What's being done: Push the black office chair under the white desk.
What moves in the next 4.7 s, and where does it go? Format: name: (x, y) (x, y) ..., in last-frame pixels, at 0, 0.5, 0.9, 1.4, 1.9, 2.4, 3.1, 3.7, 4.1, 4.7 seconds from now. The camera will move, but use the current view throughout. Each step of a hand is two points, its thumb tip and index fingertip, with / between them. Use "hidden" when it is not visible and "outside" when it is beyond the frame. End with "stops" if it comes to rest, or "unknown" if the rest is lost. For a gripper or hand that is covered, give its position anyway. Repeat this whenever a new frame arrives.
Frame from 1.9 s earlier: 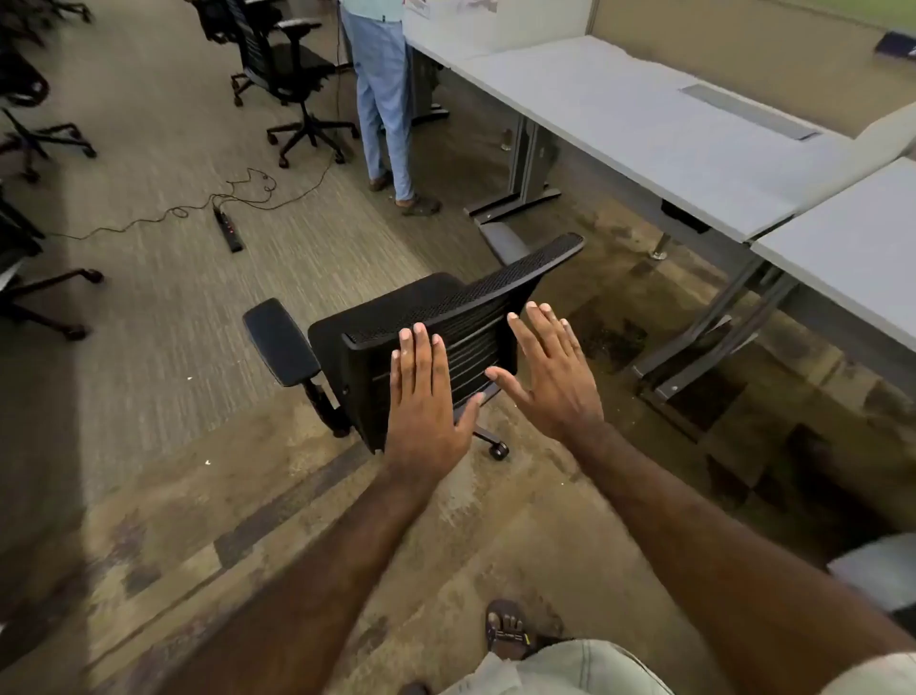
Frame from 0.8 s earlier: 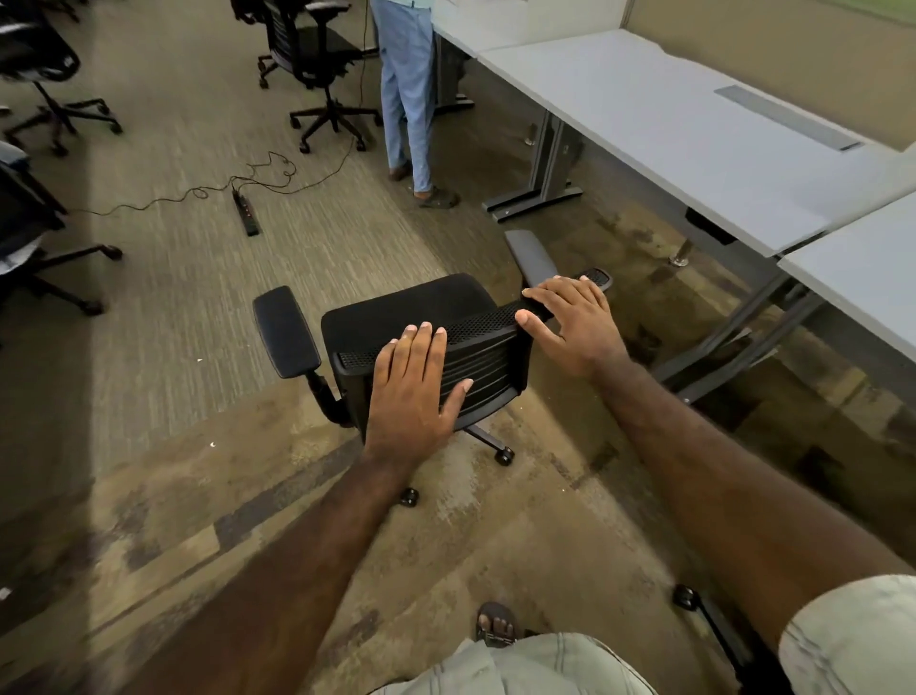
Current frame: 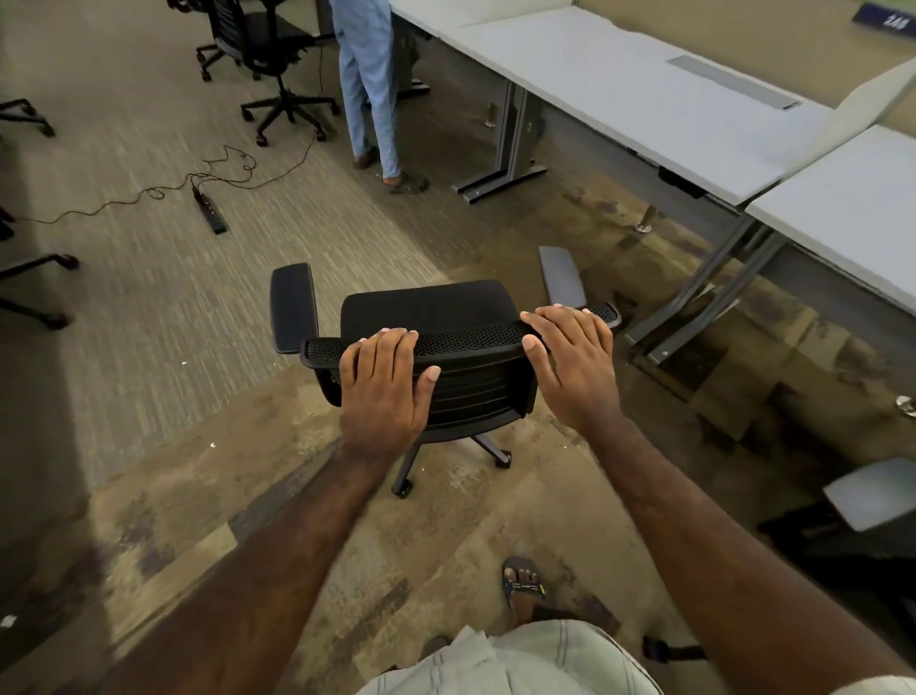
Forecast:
black office chair: (444, 361) (432, 345) (440, 297) (457, 251) (457, 203) (447, 155) (489, 114) (505, 89) (504, 69) (508, 64)
left hand: (422, 362)/(401, 335) (412, 341)/(399, 316) (410, 303)/(401, 278) (407, 243)/(402, 220) (424, 199)/(423, 178) (434, 144)/(440, 132) (470, 98)/(473, 94) (494, 74)/(493, 74) (499, 58)/(502, 59) (509, 48)/(511, 50)
right hand: (535, 336)/(533, 316) (530, 329)/(532, 309) (521, 296)/(528, 281) (504, 246)/(515, 234) (508, 204)/(521, 198) (496, 162)/(524, 158) (522, 113)/(542, 115) (541, 93)/(558, 90) (537, 74)/(560, 72) (537, 64)/(565, 65)

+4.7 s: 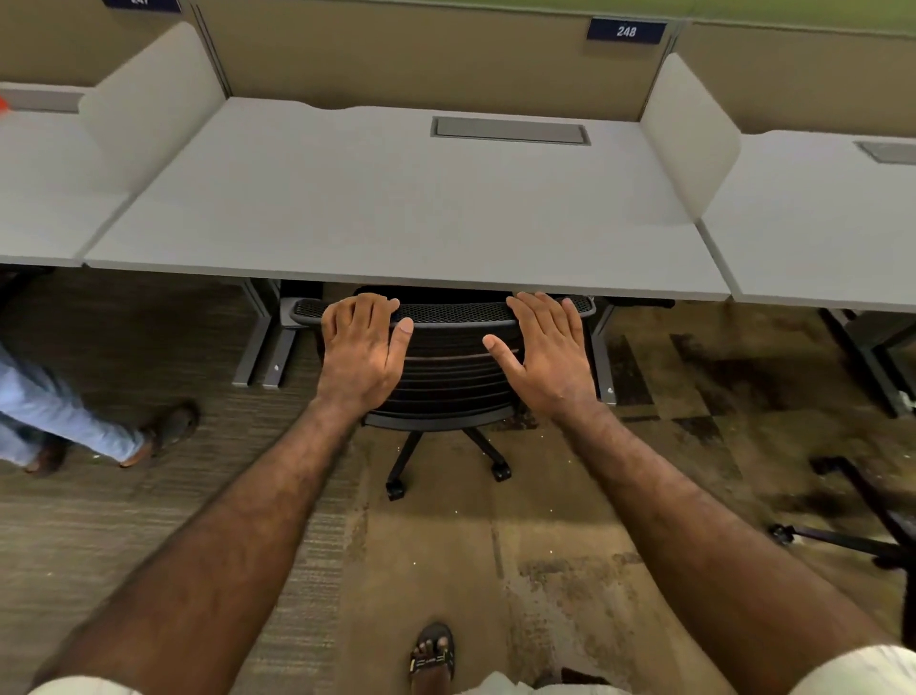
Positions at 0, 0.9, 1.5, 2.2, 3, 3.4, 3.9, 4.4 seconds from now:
black office chair: (444, 365) (410, 368) stops
left hand: (399, 325)/(389, 314) (528, 395)/(501, 342) (865, 617)/(857, 545) outside outside outside outside outside
right hand: (493, 335)/(515, 299) (579, 446)/(619, 398) outside outside outside outside outside outside

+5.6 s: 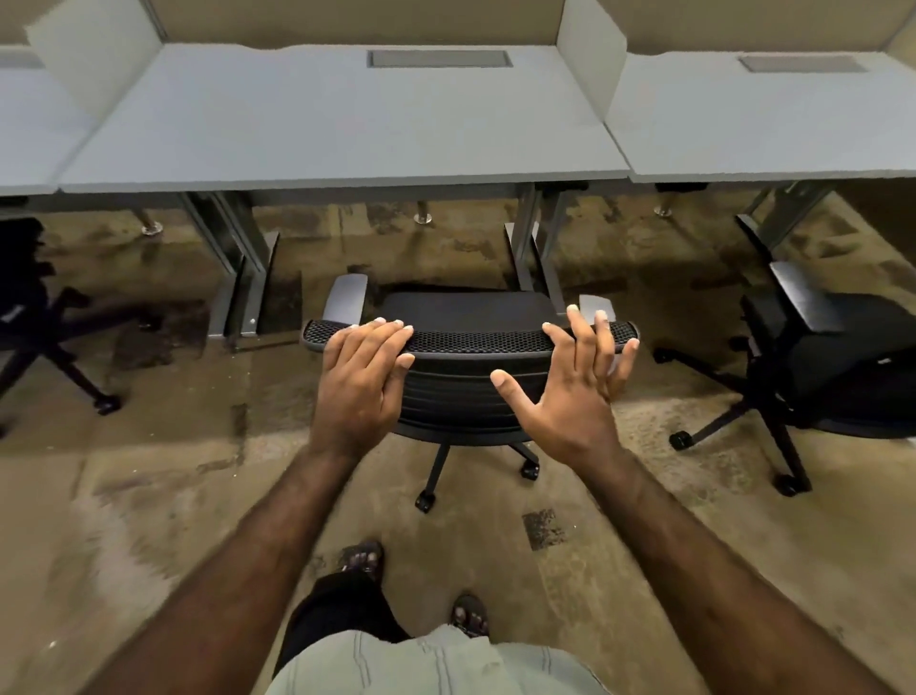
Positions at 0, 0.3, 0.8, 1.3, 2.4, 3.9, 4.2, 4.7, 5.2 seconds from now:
black office chair: (465, 370) (465, 353) (457, 313) (426, 281) (521, 269) stops
left hand: (399, 353)/(399, 326) (414, 321)/(411, 297) (408, 263)/(403, 243) (354, 203)/(357, 190) (444, 221)/(431, 182) outside outside outside outside
right hand: (501, 372)/(550, 329) (502, 342)/(553, 296) (483, 284)/(531, 241) (427, 248)/(470, 194) (472, 280)/(514, 228) outside outside outside outside

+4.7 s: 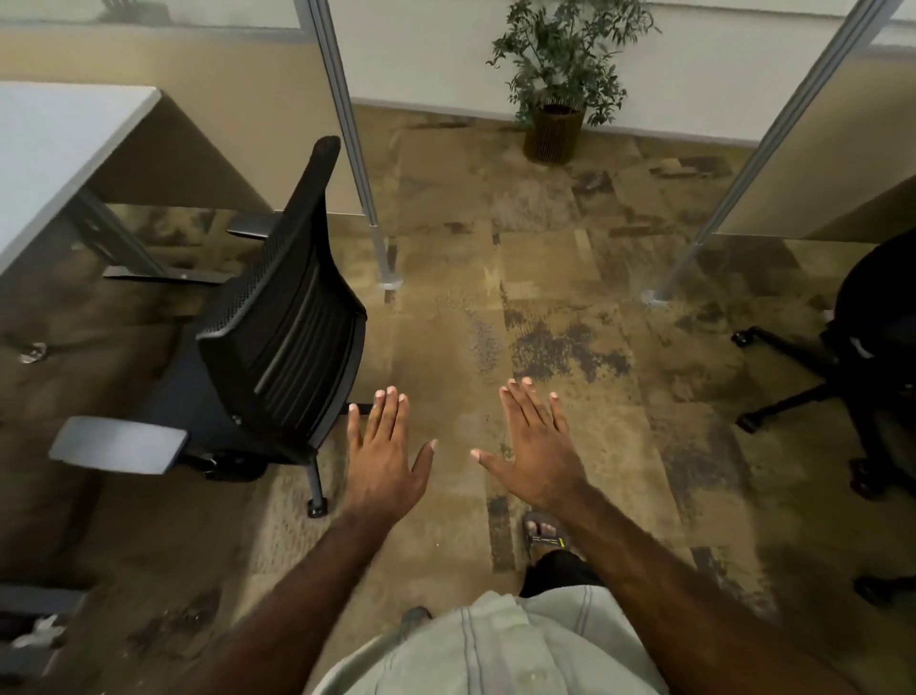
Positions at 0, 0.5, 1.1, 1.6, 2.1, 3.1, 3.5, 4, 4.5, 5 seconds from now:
black office chair: (258, 358) (258, 358) (258, 358) (258, 358) (258, 358) (240, 361) (205, 355) (163, 348) (121, 339) (115, 343)
left hand: (435, 435)/(400, 391) (469, 345)/(421, 323) (431, 257)/(380, 234) (362, 218)/(304, 202) (313, 246)/(244, 265) (185, 277)/(152, 273) (99, 280)/(66, 278) (11, 259)/outside outside outside
right hand: (478, 440)/(510, 378) (528, 337)/(541, 287) (435, 239)/(435, 193) (362, 197)/(340, 142) (320, 176)/(288, 162) (251, 181)/(225, 170) (185, 188)/(167, 178) (111, 177)/(93, 165) (50, 165)/(35, 151) (43, 172)/(18, 143)

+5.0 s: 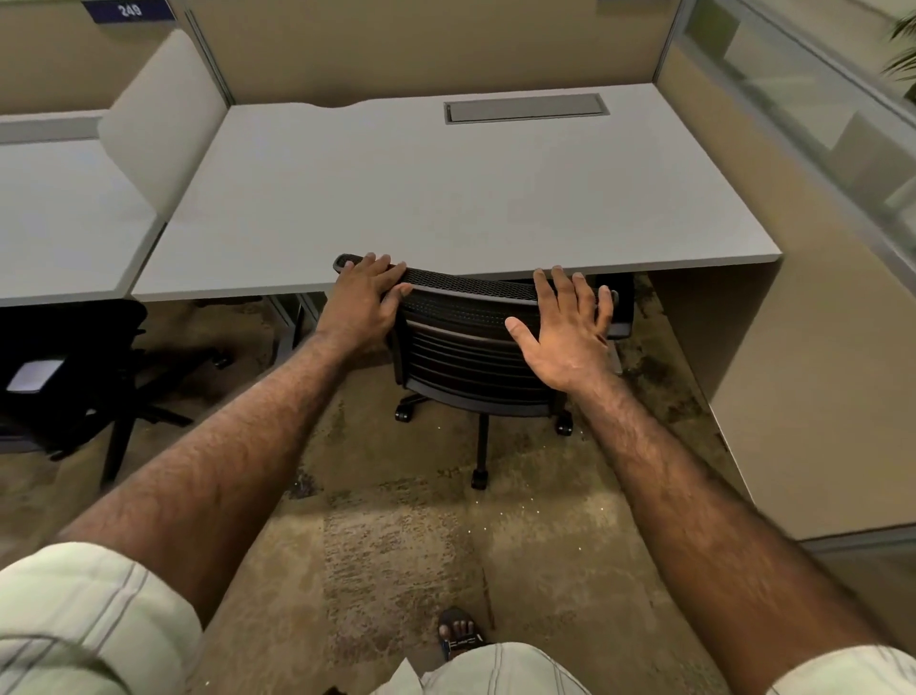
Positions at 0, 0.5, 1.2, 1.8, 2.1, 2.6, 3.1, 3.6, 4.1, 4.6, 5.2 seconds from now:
left hand: (403, 286)/(397, 263) (356, 378)/(328, 338) (73, 581)/(11, 562) outside outside outside outside outside outside outside outside
right hand: (513, 316)/(544, 272) (452, 372)/(485, 306) (155, 539)/(196, 471) outside outside outside outside outside outside outside outside

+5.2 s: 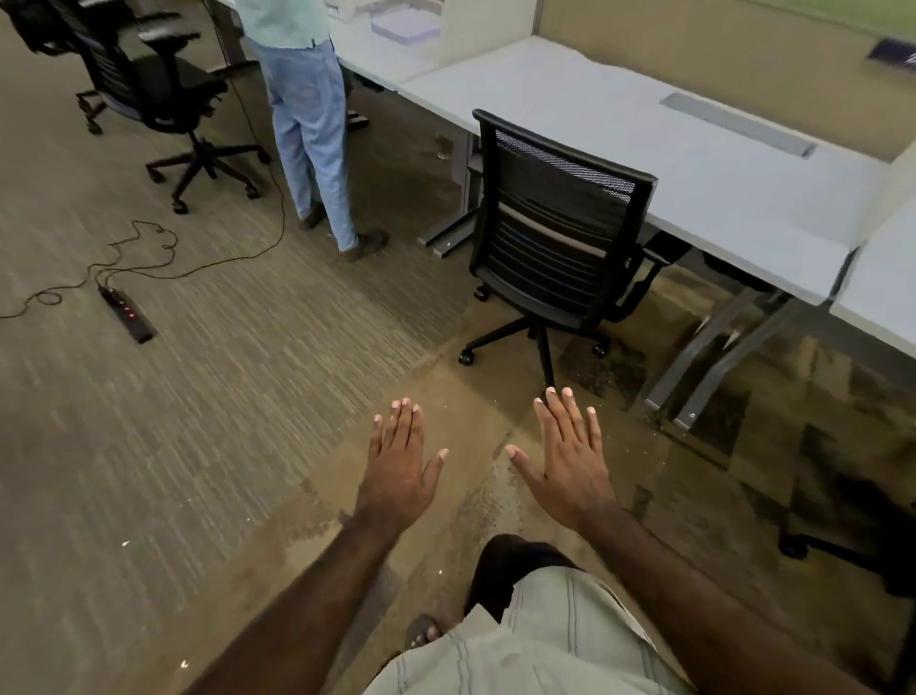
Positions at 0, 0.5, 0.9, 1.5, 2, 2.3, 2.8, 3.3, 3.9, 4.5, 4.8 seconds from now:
black office chair: (558, 241) (558, 241) (558, 241) (551, 259) (552, 257) (550, 244) (554, 222) (551, 211) (552, 195) stops
left hand: (442, 447)/(412, 404) (448, 319)/(432, 286) (472, 248)/(460, 205) (509, 153)/(507, 108) (513, 160)/(516, 112) (512, 157)/(517, 106) (517, 141)/(526, 94) (520, 146)/(528, 93) (525, 197)/(533, 150) (553, 280)/(577, 247) (611, 349)/(642, 315)
right hand: (510, 439)/(541, 393) (501, 308)/(538, 287) (528, 221)/(569, 203) (577, 155)/(610, 145) (579, 167)/(608, 149) (574, 162)/(606, 141) (577, 153)/(608, 132) (577, 151)/(612, 131) (557, 201)/(602, 187) (584, 306)/(636, 317) (642, 379)/(702, 404)

